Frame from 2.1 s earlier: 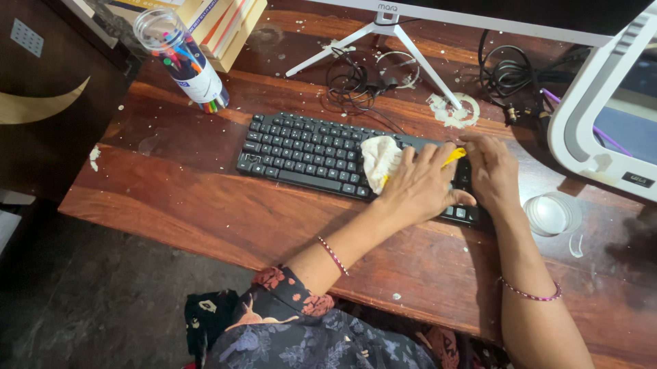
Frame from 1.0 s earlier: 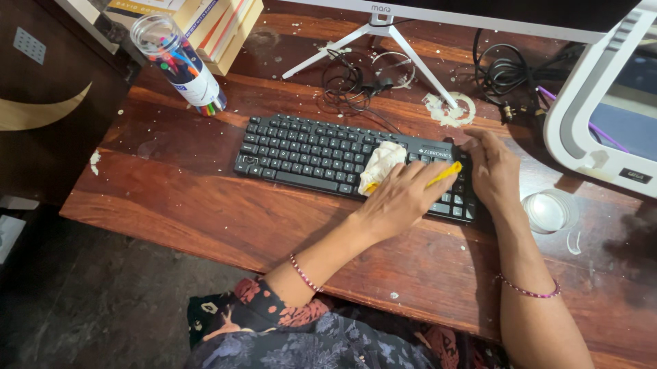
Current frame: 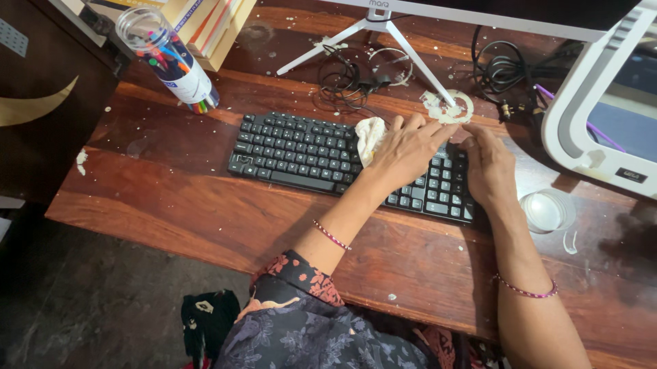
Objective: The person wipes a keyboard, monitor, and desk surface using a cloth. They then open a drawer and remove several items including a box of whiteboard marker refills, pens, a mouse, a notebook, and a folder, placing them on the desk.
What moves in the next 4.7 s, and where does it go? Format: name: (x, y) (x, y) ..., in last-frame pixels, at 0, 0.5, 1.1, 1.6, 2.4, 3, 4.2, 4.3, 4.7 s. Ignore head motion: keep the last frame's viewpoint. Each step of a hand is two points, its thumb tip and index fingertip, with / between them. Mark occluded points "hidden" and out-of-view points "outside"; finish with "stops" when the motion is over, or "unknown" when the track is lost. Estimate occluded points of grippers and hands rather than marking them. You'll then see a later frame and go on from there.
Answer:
white and yellow cloth: (373, 140) (344, 135) (341, 148) (277, 148) (300, 81) (324, 46) (319, 55) (305, 59) (309, 55)
black keyboard: (350, 165) (350, 165) (350, 165) (350, 165) (371, 143) stops
left hand: (421, 147)/(457, 119) (394, 137)/(424, 122) (371, 183)/(390, 162) (293, 192)/(299, 151) (280, 82)/(282, 67) (311, 24)/(308, 15) (316, 40)/(318, 40) (297, 52)/(298, 46) (302, 49)/(306, 36)
right hand: (469, 140)/(466, 125) (469, 140)/(463, 128) (467, 142)/(462, 133) (394, 209)/(398, 169) (322, 197)/(320, 185) (315, 134)/(319, 126) (320, 130)/(327, 115) (320, 129)/(327, 115) (347, 109)/(343, 104)

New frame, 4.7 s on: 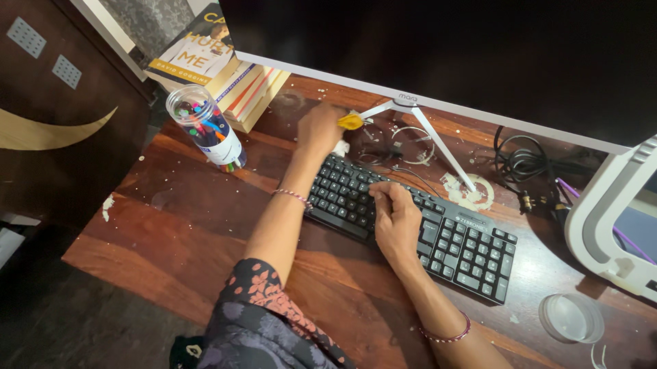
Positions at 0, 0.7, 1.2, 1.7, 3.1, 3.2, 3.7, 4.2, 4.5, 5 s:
white and yellow cloth: (345, 131) (325, 134) (345, 130) (367, 116) (404, 116) (397, 110) (401, 112) (424, 120) (430, 121) (434, 129)
left hand: (339, 126)/(345, 115) (322, 130)/(322, 121) (338, 123)/(348, 115) (372, 115)/(372, 111) (409, 121)/(405, 116) (404, 112)/(403, 106) (394, 121)/(397, 106) (401, 134)/(414, 118) (398, 140)/(419, 126) (423, 143)/(423, 135)
right hand: (380, 193)/(377, 188) (376, 194)/(374, 189) (371, 200)/(370, 194) (368, 201)/(368, 194) (366, 210)/(368, 195) (367, 210)/(367, 198) (366, 206)/(366, 196) (367, 207)/(368, 198) (365, 209)/(368, 198) (355, 208)/(364, 196)

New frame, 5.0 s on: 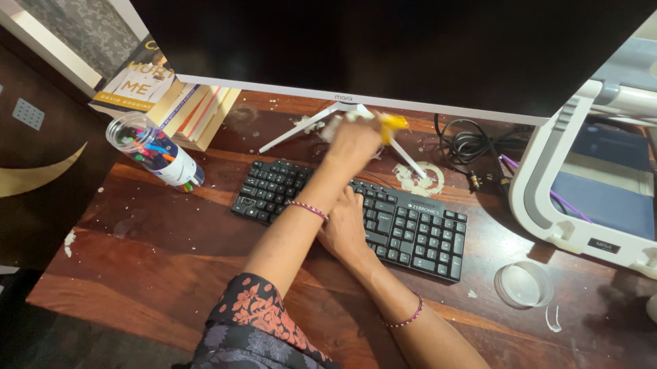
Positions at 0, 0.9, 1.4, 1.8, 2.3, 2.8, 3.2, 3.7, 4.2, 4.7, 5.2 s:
white and yellow cloth: (380, 125) (365, 126) (331, 119) (289, 142) (320, 185) (463, 143) (445, 127) (498, 133) (459, 134) (465, 137) (383, 182)
left hand: (371, 140)/(372, 132) (360, 137)/(358, 120) (329, 122)/(322, 110) (279, 141)/(272, 136) (313, 181)/(320, 176) (365, 198)/(365, 198) (348, 186)/(346, 188) (343, 182)/(341, 185) (341, 181)/(340, 184) (340, 181)/(339, 182) (361, 200)/(357, 192)
right hand: (310, 213)/(317, 200) (315, 211)/(317, 199) (314, 206)/(317, 200) (315, 208)/(316, 204) (329, 203)/(333, 167) (444, 160)/(470, 143) (437, 130)/(460, 113) (486, 146)/(506, 141) (472, 149)/(478, 132) (475, 156)/(477, 129) (406, 189)/(395, 169)

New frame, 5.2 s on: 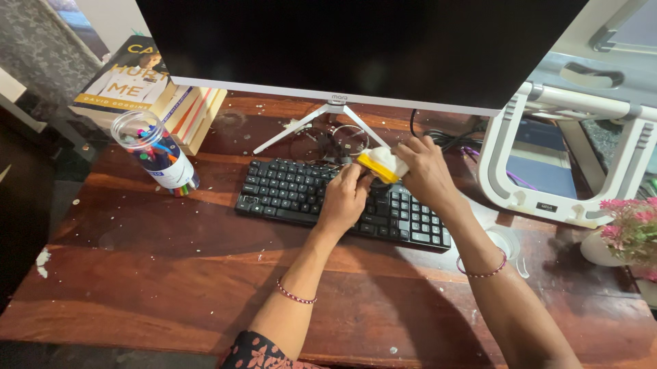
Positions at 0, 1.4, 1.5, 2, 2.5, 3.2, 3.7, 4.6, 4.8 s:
white and yellow cloth: (383, 164) (409, 176) (438, 176) (402, 243) (450, 141) (434, 142) (422, 158) (428, 190) (449, 157)
coiled thick black cable: (441, 140) (441, 140) (441, 140) (441, 140) (441, 140) (425, 146) (408, 163) (398, 172) (400, 172)
black power cord with plug: hidden (384, 171) (398, 169) (393, 159) stops
left hand: (369, 178)/(365, 172) (354, 168)/(352, 162) (350, 166)/(347, 153) (338, 162)/(328, 144) (360, 170)/(358, 152) (365, 175)/(362, 159) (363, 175)/(361, 161) (401, 197)/(401, 182) (401, 198)/(402, 179)
right hand: (403, 168)/(393, 152) (414, 185)/(412, 163) (434, 180)/(437, 167) (417, 251)/(398, 227) (453, 158)/(455, 128) (445, 144)/(444, 127) (437, 163)/(429, 138) (425, 190)/(420, 173) (443, 161)/(453, 137)

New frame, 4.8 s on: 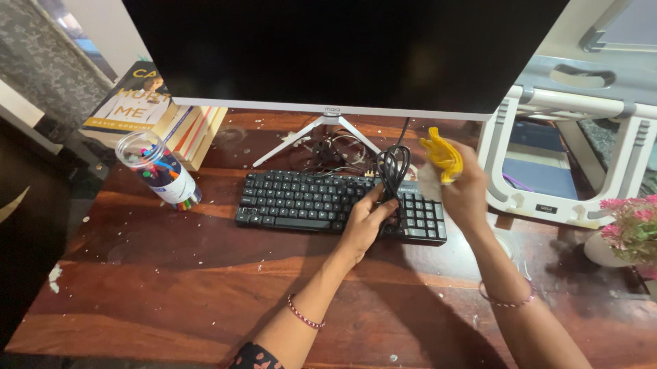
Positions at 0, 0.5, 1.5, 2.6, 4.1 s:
white and yellow cloth: (438, 162) (407, 180) (400, 176) (402, 174) (406, 205)
coiled thick black cable: (392, 178) (397, 188) (405, 195) (395, 181) (388, 170)
left hand: (394, 204)/(395, 186) (392, 207)/(395, 184) (396, 211)/(396, 188) (395, 212)/(387, 178) (374, 195)/(375, 175)
right hand: (433, 166)/(441, 142) (414, 188)/(409, 167) (406, 186)/(399, 163) (403, 188)/(399, 167) (402, 209)/(393, 196)

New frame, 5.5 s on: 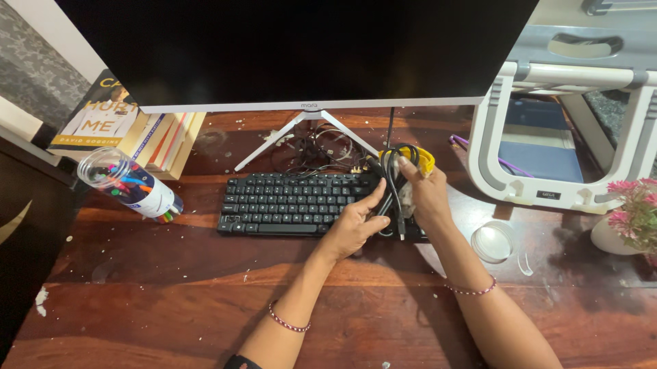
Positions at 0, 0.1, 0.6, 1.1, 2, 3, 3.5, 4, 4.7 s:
white and yellow cloth: (417, 169) (422, 162) (387, 115) (466, 134) (518, 56) (393, 172) (394, 168) (433, 154) (428, 122)
coiled thick black cable: (391, 184) (393, 180) (379, 175) (381, 177) (385, 175) (385, 180) (386, 180) (412, 150) (401, 135)
left hand: (386, 221)/(385, 182) (384, 216)/(384, 181) (370, 206)/(374, 176) (374, 206)/(376, 177) (373, 216)/(376, 178) (376, 224)/(382, 178) (380, 234)/(384, 180) (390, 235)/(395, 190) (391, 231)/(398, 193)
right hand: (403, 159)/(401, 159) (421, 150)/(414, 154) (387, 109)/(388, 107) (463, 119)/(474, 112) (498, 66)/(510, 51) (395, 183)/(394, 167) (389, 187)/(396, 156) (426, 158)/(413, 140) (403, 134)/(406, 130)

